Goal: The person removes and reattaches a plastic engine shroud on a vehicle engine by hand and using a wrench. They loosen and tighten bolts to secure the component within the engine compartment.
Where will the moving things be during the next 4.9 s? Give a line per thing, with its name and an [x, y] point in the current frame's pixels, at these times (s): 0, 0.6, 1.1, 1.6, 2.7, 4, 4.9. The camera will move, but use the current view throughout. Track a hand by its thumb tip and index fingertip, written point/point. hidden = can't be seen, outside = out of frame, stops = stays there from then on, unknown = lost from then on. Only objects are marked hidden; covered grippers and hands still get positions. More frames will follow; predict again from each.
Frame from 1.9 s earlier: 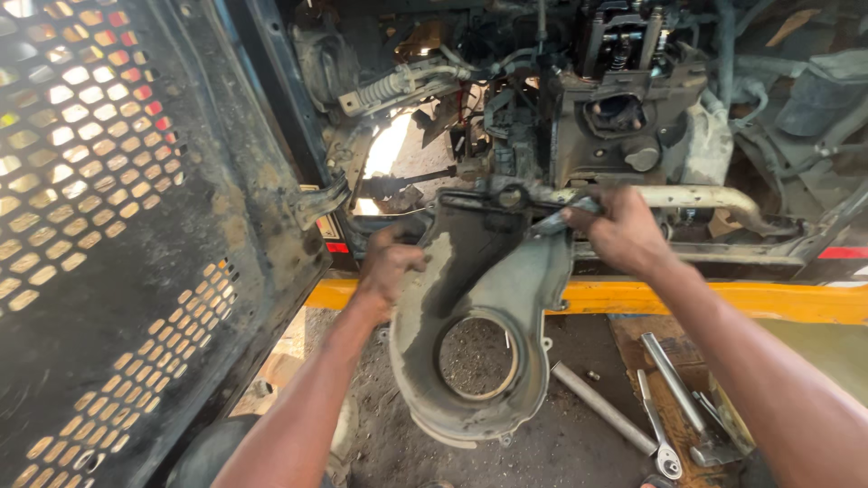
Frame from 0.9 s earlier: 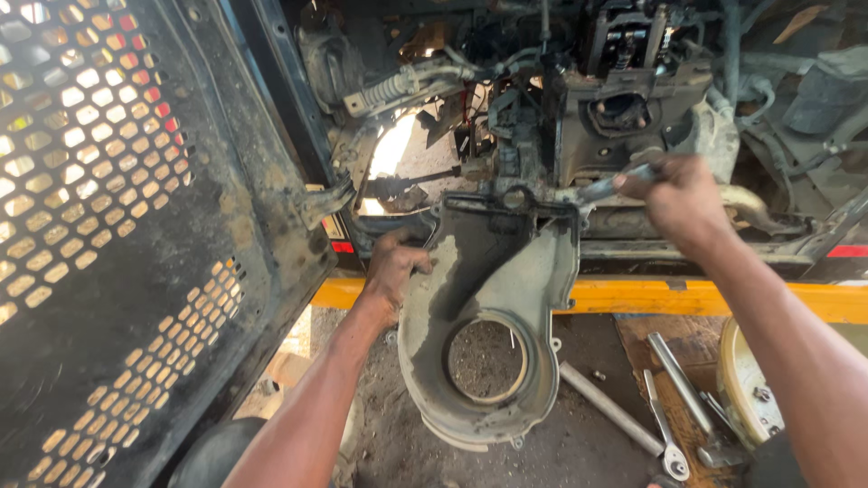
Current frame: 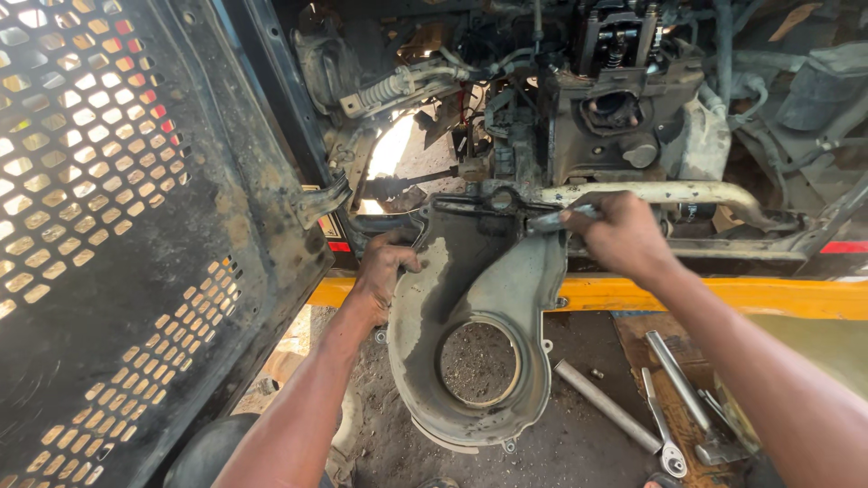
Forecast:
flat metal scraper blade: [559, 220] [552, 231] [544, 235] [545, 225] [548, 206] [545, 208] [563, 214]
right hand: [568, 216]/[578, 227] [562, 225]/[564, 239] [564, 231]/[557, 236] [554, 217]/[557, 232] [546, 212]/[561, 217] [541, 216]/[557, 230] [563, 218]/[583, 232]

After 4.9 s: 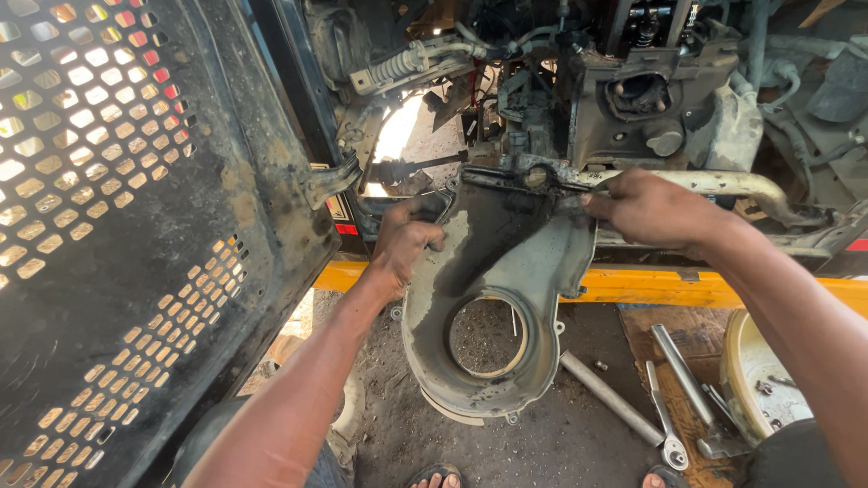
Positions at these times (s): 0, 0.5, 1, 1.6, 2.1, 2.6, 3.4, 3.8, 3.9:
flat metal scraper blade: [583, 198] [578, 194] [576, 200] [573, 195] [572, 189] [572, 194] [576, 193] [563, 214] [560, 212]
right hand: [584, 203]/[603, 218] [579, 206]/[593, 231] [575, 211]/[600, 222] [587, 193]/[608, 213] [590, 209]/[585, 203] [581, 200]/[566, 216] [572, 207]/[600, 214] [553, 222]/[583, 238] [545, 225]/[563, 241]

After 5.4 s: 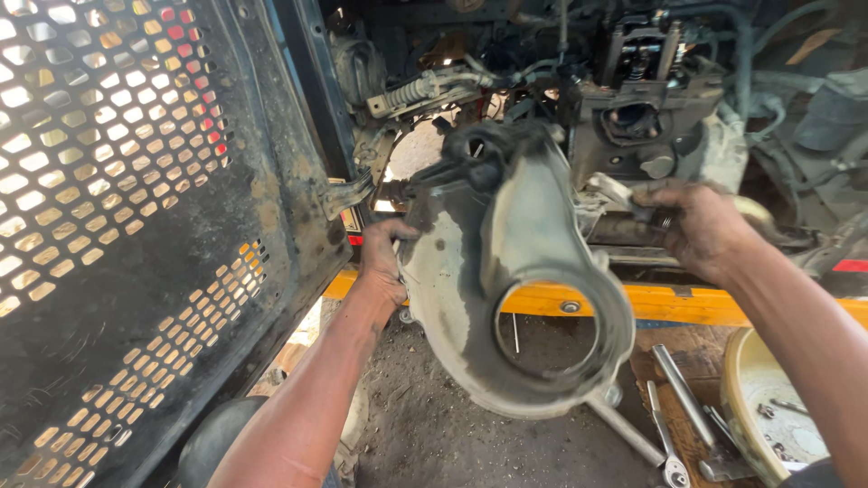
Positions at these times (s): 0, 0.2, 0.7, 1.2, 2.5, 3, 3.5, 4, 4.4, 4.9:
gray plastic engine shroud: [505, 271] [526, 223] [565, 153] [505, 125] [486, 193] [503, 198] [495, 234] [530, 246] [532, 260] [512, 275]
flat metal scraper blade: [621, 194] [672, 200] hidden hidden hidden hidden hidden hidden hidden hidden
left hand: [409, 226]/[426, 226] [412, 214]/[427, 208] [447, 197]/[462, 193] [390, 196]/[382, 215] [355, 195]/[354, 199] [373, 208]/[373, 205] [384, 274]/[387, 261] [389, 312]/[381, 289] [388, 313]/[383, 291] [424, 237]/[418, 248]
right hand: [654, 189]/[643, 193] [668, 189]/[638, 193] [739, 56]/[659, 114] [517, 58]/[546, 86] [453, 266]/[533, 260] [491, 295]/[573, 290] [482, 305]/[543, 301] [508, 316]/[588, 309] [517, 334]/[591, 323] [499, 421]/[550, 379]

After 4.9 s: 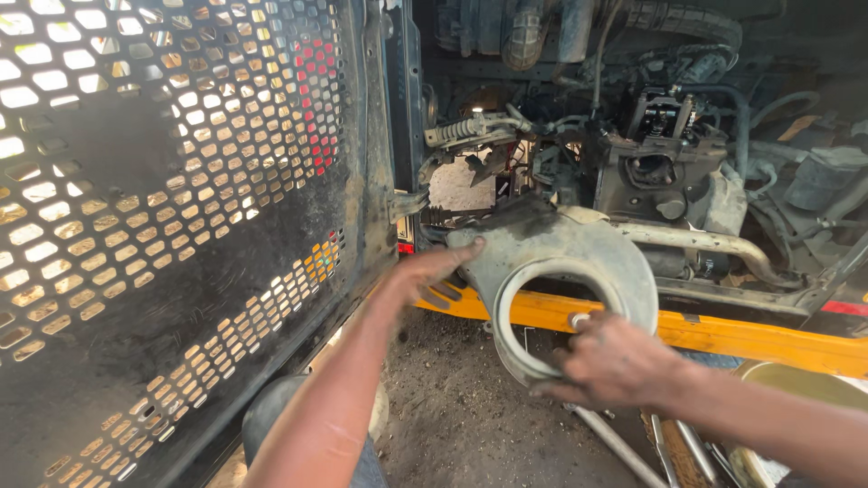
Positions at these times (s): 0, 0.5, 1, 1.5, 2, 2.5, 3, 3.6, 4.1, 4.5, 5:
gray plastic engine shroud: [556, 282] [549, 301] [552, 307] [549, 310] [526, 300] [518, 299] [519, 294] [527, 294] [533, 297] stops
flat metal scraper blade: hidden hidden hidden [574, 433] [574, 433] [574, 433] [574, 433] [574, 433] [574, 433] [612, 330] [618, 215]
left hand: [482, 244]/[466, 257] [522, 278]/[499, 267] [533, 290]/[505, 266] [525, 288]/[502, 267] [502, 282]/[488, 261] [492, 283]/[472, 260] [489, 284]/[469, 264] [495, 283]/[487, 271] [506, 283]/[499, 265] [509, 278]/[503, 258] [509, 275]/[499, 256]
right hand: [544, 397]/[586, 371] [563, 354]/[573, 340] [676, 274]/[663, 254] [648, 244]/[658, 257] [613, 421]/[609, 423] [593, 434]/[575, 413] [566, 444]/[569, 425] [561, 435]/[560, 428] [577, 397]/[569, 390] [629, 334]/[611, 321] [618, 210]/[614, 217]

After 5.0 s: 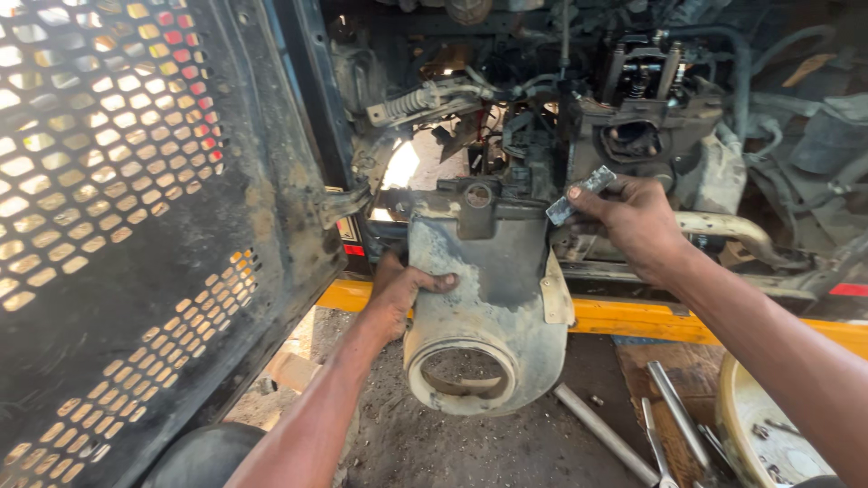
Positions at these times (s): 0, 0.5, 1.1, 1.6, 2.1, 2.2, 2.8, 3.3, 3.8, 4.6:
gray plastic engine shroud: [487, 298] [481, 292] [477, 304] [462, 329] [452, 334] stops
flat metal scraper blade: [579, 195] [562, 195] [553, 216] [534, 272] [525, 286] [528, 274] [540, 275] [525, 297] [518, 302] [525, 288]
left hand: [453, 281]/[444, 256] [431, 238]/[436, 235] [452, 250]/[455, 246] [468, 266]/[443, 263] [476, 275]/[443, 283] [477, 273]/[441, 274] [476, 273]/[446, 286] [478, 276]/[447, 272] [480, 281]/[445, 277] [479, 280]/[446, 279]
right hand: [573, 195]/[570, 202] [555, 200]/[560, 207] [548, 219]/[558, 227] [533, 275]/[540, 277] [520, 288]/[522, 285] [523, 280]/[523, 279] [535, 280]/[545, 285] [535, 292]/[534, 291] [523, 298]/[520, 300] [522, 285]/[525, 290]

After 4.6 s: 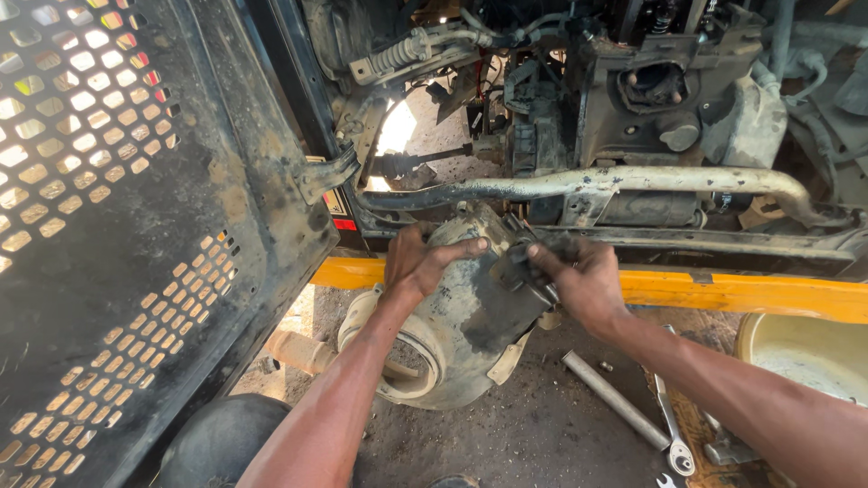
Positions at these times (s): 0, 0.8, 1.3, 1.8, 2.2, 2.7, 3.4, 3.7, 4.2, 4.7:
flat metal scraper blade: [533, 255] [524, 267] [544, 219] [529, 210] [516, 197] [528, 205] [527, 221] [537, 227] [544, 228] [529, 238]
left hand: [483, 250]/[447, 248] [485, 249]/[441, 237] [483, 251]/[446, 237] [484, 253]/[437, 229] [485, 253]/[433, 226] [486, 250]/[433, 227] [487, 248]/[436, 228] [485, 246]/[434, 224] [489, 249]/[440, 231] [488, 251]/[447, 238]
right hand: [530, 254]/[534, 258] [523, 261]/[525, 255] [536, 227]/[539, 221] [529, 209]/[520, 202] [515, 195]/[510, 187] [516, 208]/[517, 209] [525, 220]/[529, 216] [533, 229]/[534, 222] [545, 238]/[545, 238] [540, 239]/[541, 258]

